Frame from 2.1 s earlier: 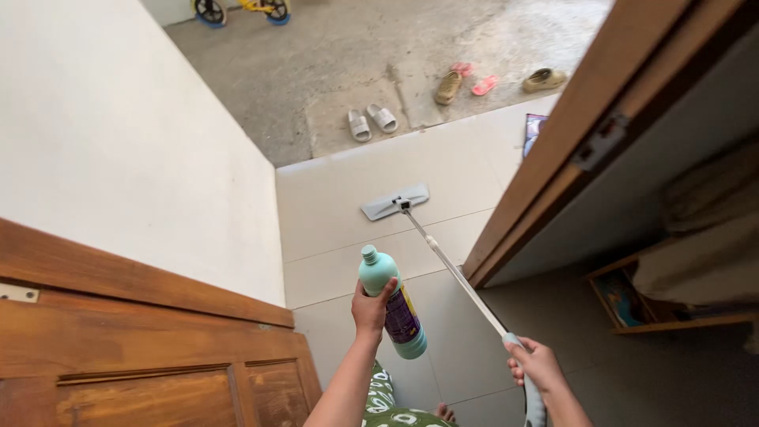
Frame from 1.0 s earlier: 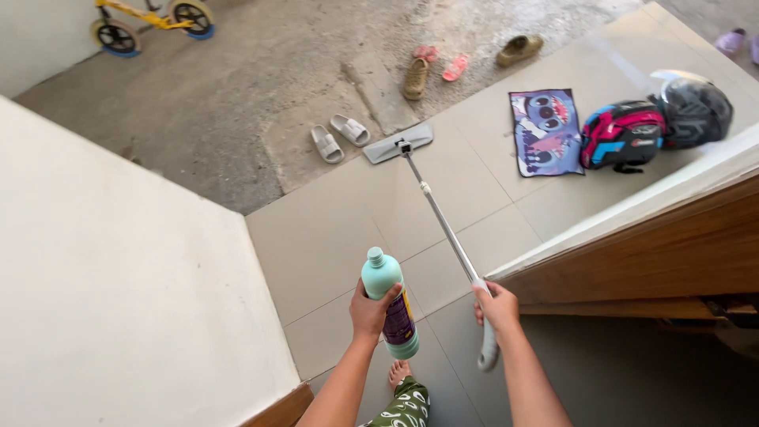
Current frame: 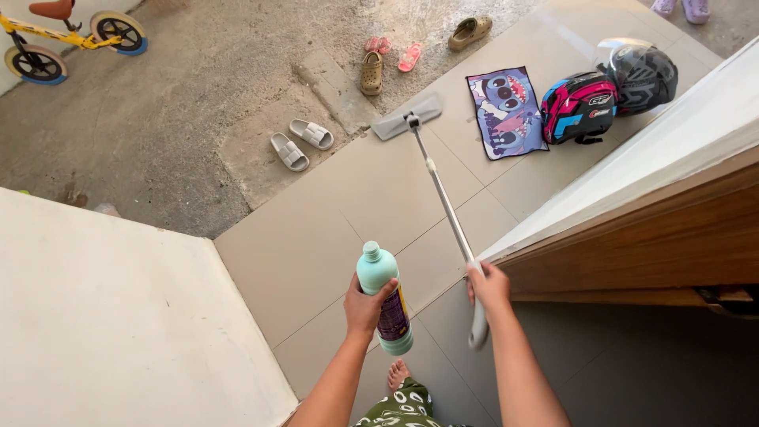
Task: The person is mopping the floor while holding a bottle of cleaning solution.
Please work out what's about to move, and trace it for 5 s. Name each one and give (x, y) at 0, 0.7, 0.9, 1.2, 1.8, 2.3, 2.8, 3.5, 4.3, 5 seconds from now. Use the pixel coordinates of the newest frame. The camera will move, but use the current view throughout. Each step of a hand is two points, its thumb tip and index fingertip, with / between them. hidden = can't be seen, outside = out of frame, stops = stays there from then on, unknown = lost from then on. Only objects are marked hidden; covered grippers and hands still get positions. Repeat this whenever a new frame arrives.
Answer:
flat spray mop with metal pole: (446, 204) (450, 181) (452, 167) (450, 214) (499, 356) (511, 391) outside (406, 346) (437, 324) (396, 326)
teal cleaning solution bottle with purple label: (385, 299) (377, 305) (369, 305) (387, 312) outside outside outside outside (413, 394) (389, 409)
left hand: (396, 279)/(375, 268) (386, 286)/(368, 273) (377, 287)/(359, 275) (394, 294)/(375, 280) (479, 423)/(446, 395) outside outside outside (406, 372)/(378, 366) (378, 388)/(357, 386)
right hand: (467, 267)/(469, 266) (456, 239)/(456, 240) (455, 207)/(454, 212) (454, 281)/(452, 284) outside outside outside (458, 392)/(458, 394) (533, 376)/(527, 370) (479, 373)/(477, 371)

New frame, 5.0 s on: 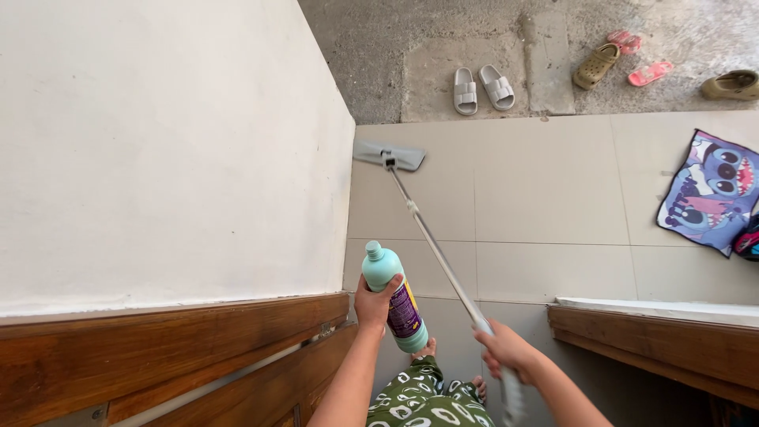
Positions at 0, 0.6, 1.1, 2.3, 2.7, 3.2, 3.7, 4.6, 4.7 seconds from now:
flat spray mop with metal pole: (439, 255) (475, 372) outside outside outside outside outside outside outside
teal cleaning solution bottle with purple label: (395, 298) (397, 375) outside outside outside outside outside outside outside
left hand: (401, 276)/(383, 268) (406, 358)/(383, 332) outside outside outside outside outside outside outside
right hand: (476, 333)/(473, 333) outside outside outside outside outside outside outside outside

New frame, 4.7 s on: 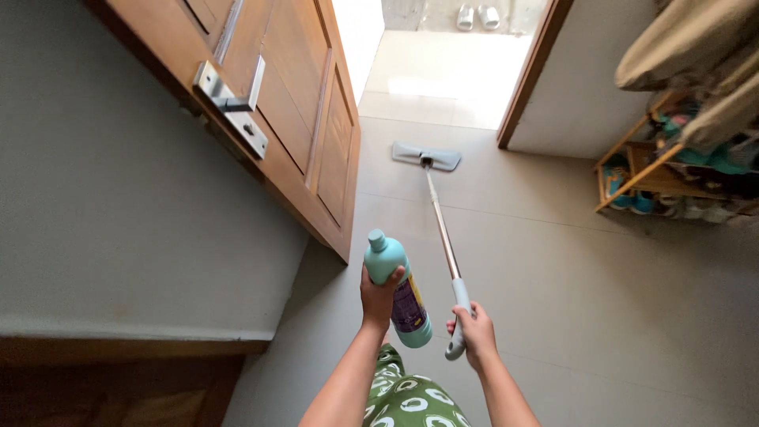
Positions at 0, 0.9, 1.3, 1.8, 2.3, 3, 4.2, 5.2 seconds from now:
flat spray mop with metal pole: (442, 231) (454, 243) (440, 164) (435, 171) (486, 272) (515, 244) (619, 59) outside
teal cleaning solution bottle with purple label: (397, 291) (397, 314) (364, 264) (368, 246) (433, 310) (569, 294) outside outside
left hand: (403, 268)/(384, 255) (414, 294)/(391, 269) (377, 244)/(359, 228) (380, 225)/(363, 216) (452, 288)/(431, 266) (599, 293)/(589, 253) outside outside
right hand: (456, 307)/(458, 305) (474, 299)/(491, 297) (456, 203)/(469, 202) (442, 222)/(457, 223) (538, 329)/(546, 322) (645, 260)/(666, 242) outside outside

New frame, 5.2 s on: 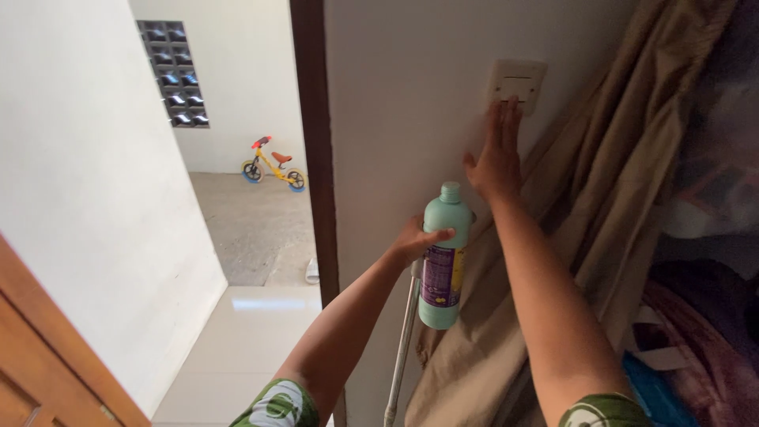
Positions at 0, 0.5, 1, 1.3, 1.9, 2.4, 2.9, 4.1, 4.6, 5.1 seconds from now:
flat spray mop with metal pole: (406, 338) (411, 333) (403, 334) (399, 333) (382, 340) (388, 371) outside outside hidden hidden
teal cleaning solution bottle with purple label: (444, 257) (444, 257) (436, 257) (431, 260) (409, 264) (418, 284) (378, 407) hidden hidden hidden
left hand: (452, 236)/(445, 221) (453, 233)/(448, 221) (445, 237)/(439, 223) (440, 238)/(434, 225) (418, 241)/(414, 223) (424, 266)/(418, 241) (381, 378)/(389, 351) unknown
right hand: (465, 154)/(497, 99) (476, 156)/(502, 103) (468, 157)/(494, 103) (474, 148)/(487, 89) (447, 167)/(458, 109) (421, 221)/(415, 232) (402, 330)/(421, 307) outside unknown

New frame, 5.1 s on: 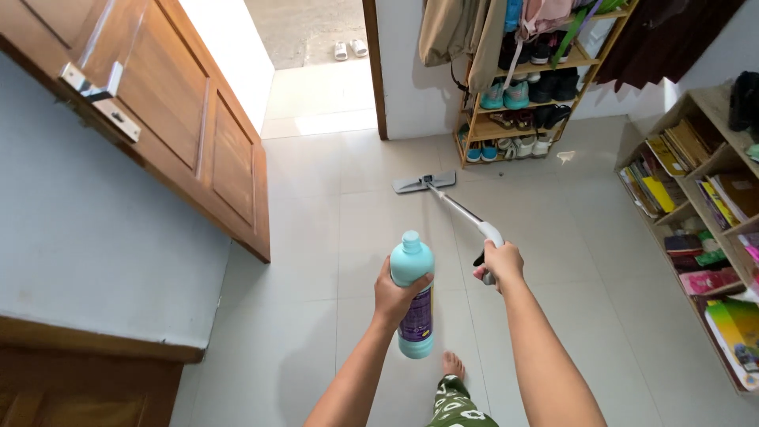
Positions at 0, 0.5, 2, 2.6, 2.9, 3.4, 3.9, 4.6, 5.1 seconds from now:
flat spray mop with metal pole: (459, 209) (458, 146) (421, 207) (386, 140) (388, 155) (381, 149) (358, 124) (385, 159) (312, 134)
teal cleaning solution bottle with purple label: (413, 297) (425, 230) (363, 300) (355, 213) (354, 211) (344, 200) (327, 209) (326, 194) (285, 180)
left hand: (430, 276)/(412, 258) (439, 214)/(419, 202) (374, 278)/(355, 264) (363, 200)/(345, 194) (362, 194)/(345, 191) (352, 183)/(339, 178) (333, 191)/(316, 190) (322, 172)/(313, 176) (283, 159)/(277, 166)
right hand: (490, 240)/(489, 248) (479, 181)/(483, 188) (463, 243)/(465, 252) (409, 169)/(405, 178) (421, 196)/(424, 205) (416, 182)/(419, 191) (388, 152)/(391, 160) (444, 178)/(450, 184) (344, 161)/(347, 167)

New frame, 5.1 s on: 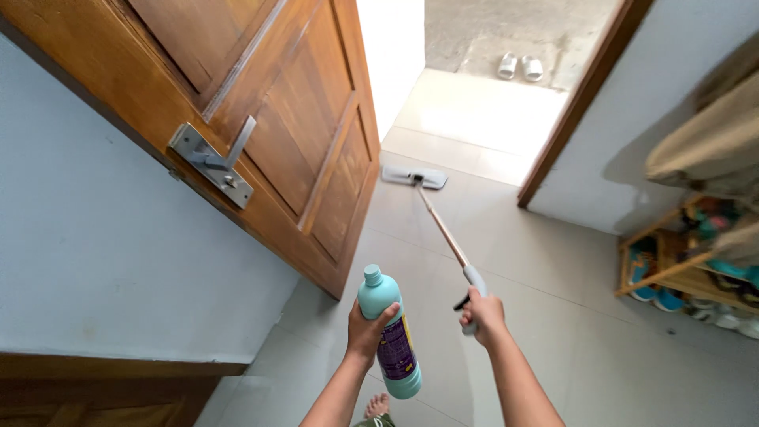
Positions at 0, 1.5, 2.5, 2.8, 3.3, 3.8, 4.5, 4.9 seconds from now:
flat spray mop with metal pole: (442, 229) (404, 212) outside outside (579, 359) (567, 322) outside outside
teal cleaning solution bottle with purple label: (389, 332) (356, 349) outside outside outside outside outside outside
left hand: (398, 305)/(386, 293) (365, 325)/(354, 312) outside outside outside outside outside outside
right hand: (472, 286)/(471, 296) (411, 275)/(423, 276) outside outside outside (599, 415)/(600, 420) outside outside

